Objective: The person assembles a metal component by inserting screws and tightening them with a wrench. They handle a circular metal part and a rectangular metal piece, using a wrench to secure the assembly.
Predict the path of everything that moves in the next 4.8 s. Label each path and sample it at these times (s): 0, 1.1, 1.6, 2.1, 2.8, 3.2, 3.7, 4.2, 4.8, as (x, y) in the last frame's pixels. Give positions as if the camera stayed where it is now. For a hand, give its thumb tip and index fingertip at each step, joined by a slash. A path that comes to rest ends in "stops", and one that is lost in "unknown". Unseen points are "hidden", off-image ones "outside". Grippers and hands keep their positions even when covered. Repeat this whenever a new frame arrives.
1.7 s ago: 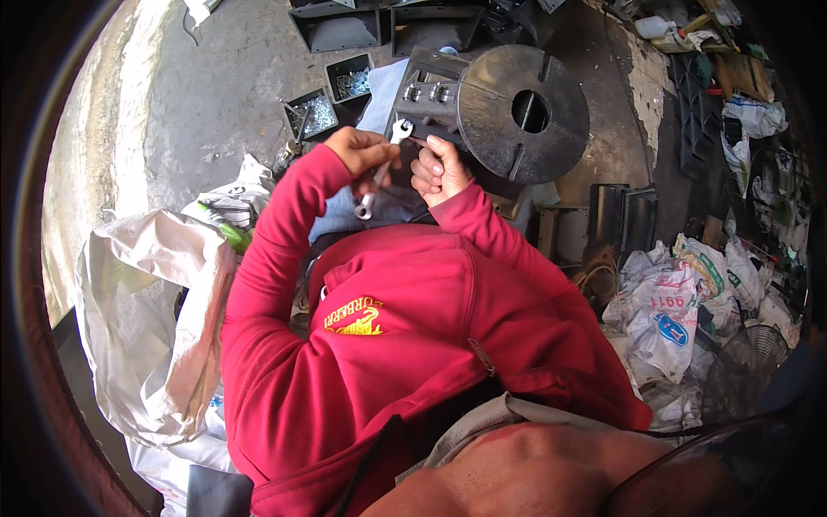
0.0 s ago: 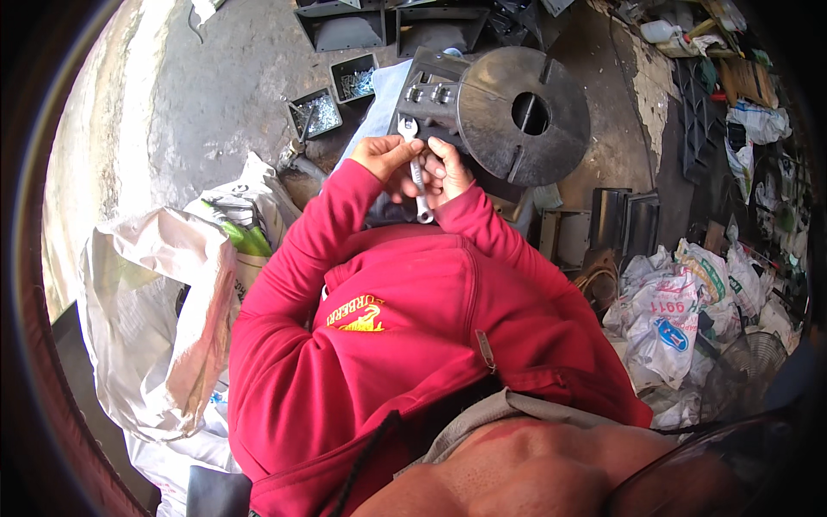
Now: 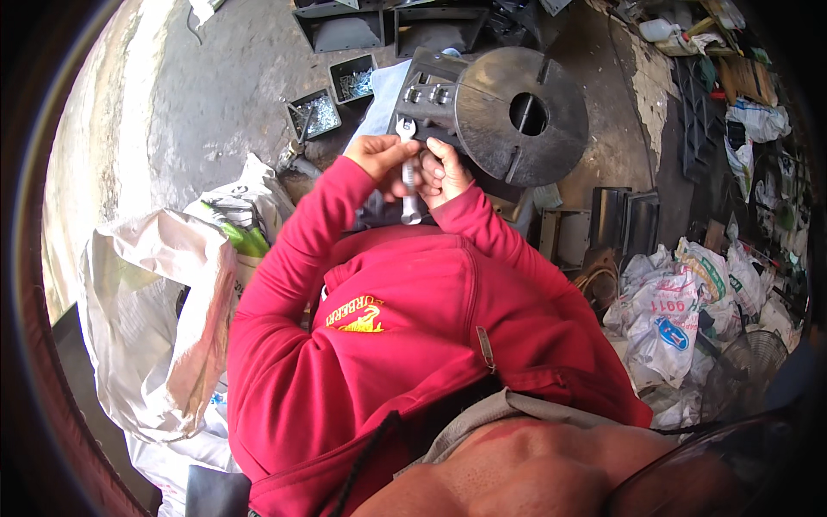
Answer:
silver combination wrench: (408, 171) (367, 150) (353, 114) (445, 208) (477, 192) (480, 210) (479, 188) (489, 220) (485, 212)
black horn assembly with round flange: (485, 119) (479, 110) (474, 121) (469, 119) (473, 112) (480, 106) stops
left hand: (410, 143)/(411, 159) (399, 132)/(381, 148) (363, 119)/(353, 130) (457, 216)/(473, 201) (480, 211)/(487, 192) (472, 217)/(484, 204) (478, 197)/(483, 182) (484, 223)/(499, 211) (482, 219)/(495, 204)
right hand: (433, 137)/(425, 156) (432, 135)/(419, 143) (422, 131)/(413, 144) (513, 186)/(473, 176) (508, 184)/(478, 184) (506, 189)/(476, 179) (510, 189)/(482, 173) (526, 186)/(481, 171) (512, 186)/(477, 172)

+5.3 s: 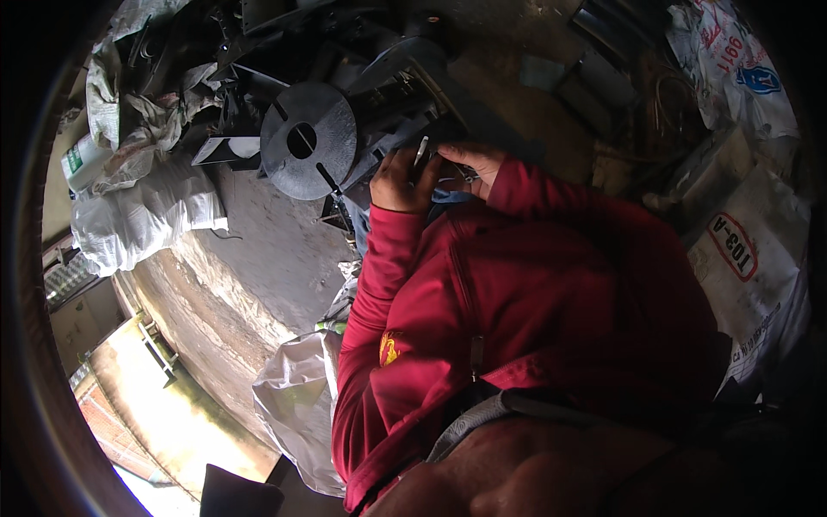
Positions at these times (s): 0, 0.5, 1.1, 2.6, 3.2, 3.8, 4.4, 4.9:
silver combination wrench: (420, 158) (426, 159) (429, 164) (427, 152) (442, 138) (446, 144) (444, 134) (438, 140)
left hand: (435, 160)/(422, 152) (433, 162)/(424, 147) (430, 168)/(431, 148) (415, 149)/(416, 127) (425, 132)/(433, 119) (426, 126)/(432, 114) (429, 126)/(428, 108) (425, 128)/(424, 106)
right hand: (445, 146)/(431, 152) (449, 141)/(441, 144) (448, 121)/(457, 127) (444, 114)/(450, 120) (443, 118)/(449, 126) (440, 118)/(443, 132) stops

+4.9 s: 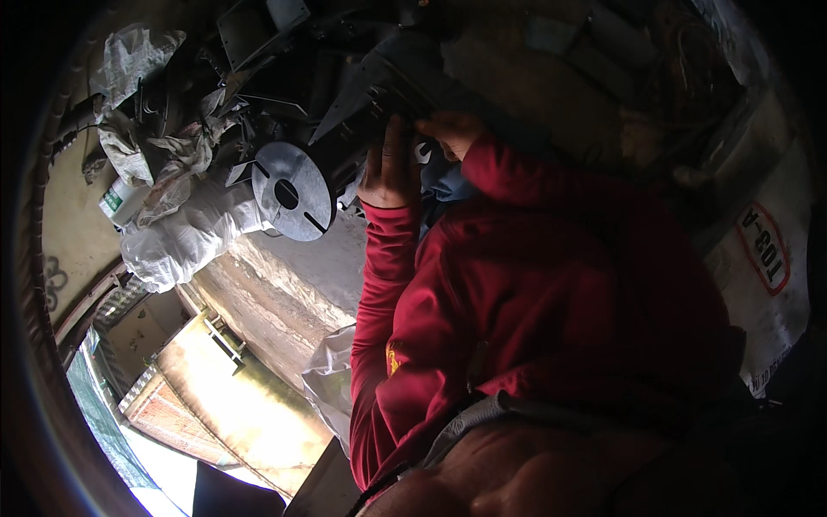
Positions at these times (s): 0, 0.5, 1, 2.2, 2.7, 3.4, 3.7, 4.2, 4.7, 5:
silver combination wrench: (420, 153) (412, 207) (399, 136) (388, 137) (419, 122) (427, 114) (424, 123) (433, 124) (426, 126) (421, 130)
black horn assembly with round flange: (336, 158) (341, 162) (341, 157) (341, 156) (346, 154) (353, 143) stops
left hand: (407, 142)/(397, 124) (419, 222)/(414, 199) (397, 173)/(387, 141) (392, 167)/(375, 138) (419, 132)/(407, 122) (425, 130)/(412, 123) (420, 130)/(405, 124) (427, 131)/(408, 120) (423, 133)/(410, 122) (420, 133)/(404, 118)
right hand: (415, 124)/(428, 137) (420, 120)/(425, 130) (422, 123)/(435, 127) (422, 121)/(435, 130) (429, 114)/(436, 123) (434, 111)/(444, 117) (434, 112)/(447, 117) (440, 108)/(444, 114) (436, 112)/(443, 119) (436, 111)/(436, 119)

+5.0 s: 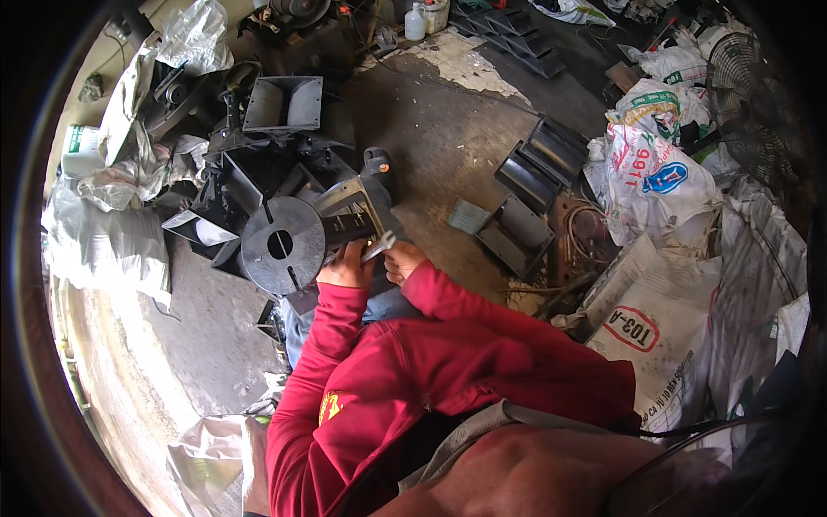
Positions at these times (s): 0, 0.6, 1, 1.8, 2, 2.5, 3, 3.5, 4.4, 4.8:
silver combination wrench: (372, 251) (380, 250) (375, 250) (382, 249) (366, 282) (396, 280) (395, 275) (395, 280) (391, 284) (406, 271)
left hand: (369, 254)/(364, 237) (372, 257)/(368, 241) (368, 256)/(368, 242) (374, 257)/(371, 241) (370, 291)/(372, 289) (394, 273)/(405, 285) (390, 267)/(398, 276) (391, 273)/(402, 282) (389, 272)/(399, 288) (393, 257)/(411, 270)

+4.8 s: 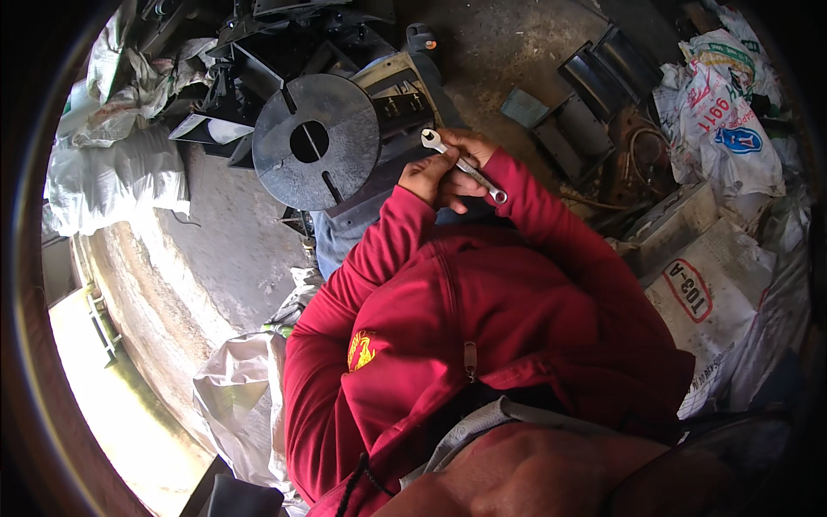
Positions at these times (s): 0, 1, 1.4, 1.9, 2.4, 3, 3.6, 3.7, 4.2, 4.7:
silver combination wrench: (464, 165) (457, 166) (442, 181) (460, 165) (454, 177) (460, 163) (460, 172) (466, 166) (458, 166) (458, 176)
left hand: (449, 148)/(469, 164) (442, 146)/(461, 164) (437, 161)/(446, 181) (443, 142)/(461, 161) (445, 154)/(457, 174) (440, 141)/(457, 161) (443, 148)/(458, 167) (443, 144)/(461, 162) (436, 138)/(453, 155) (442, 154)/(454, 172)

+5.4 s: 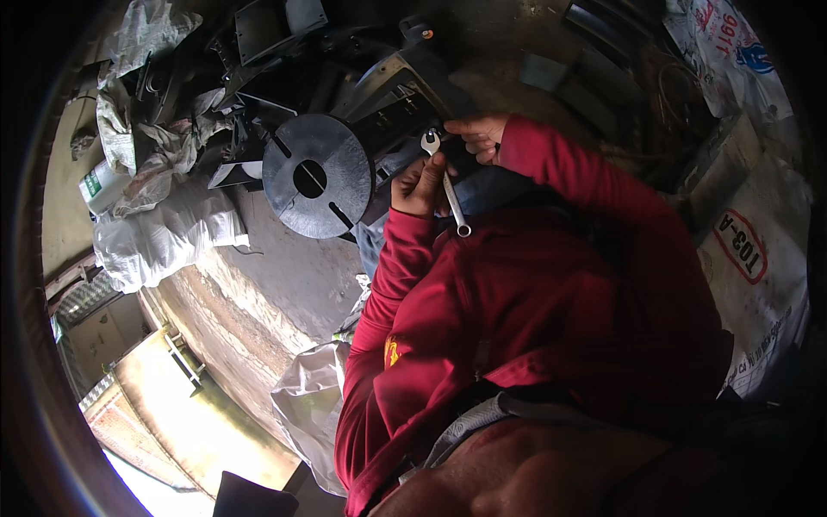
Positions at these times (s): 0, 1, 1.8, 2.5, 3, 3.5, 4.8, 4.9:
silver combination wrench: (446, 182) (482, 156) (467, 160) (486, 151) (482, 158) (458, 204) (447, 184) (448, 183)
left hand: (436, 157)/(451, 175) (454, 136)/(476, 150) (445, 137)/(462, 151) (455, 134)/(478, 143) (448, 137)/(473, 153) (474, 203)/(485, 213) (467, 216)/(469, 211) (467, 208)/(470, 203)
right hand: (445, 121)/(465, 132) (449, 121)/(447, 149) (449, 118)/(477, 130) (452, 118)/(454, 145) (450, 119)/(453, 146) (471, 146)/(458, 115) (444, 132)/(405, 79) (442, 133)/(405, 79)

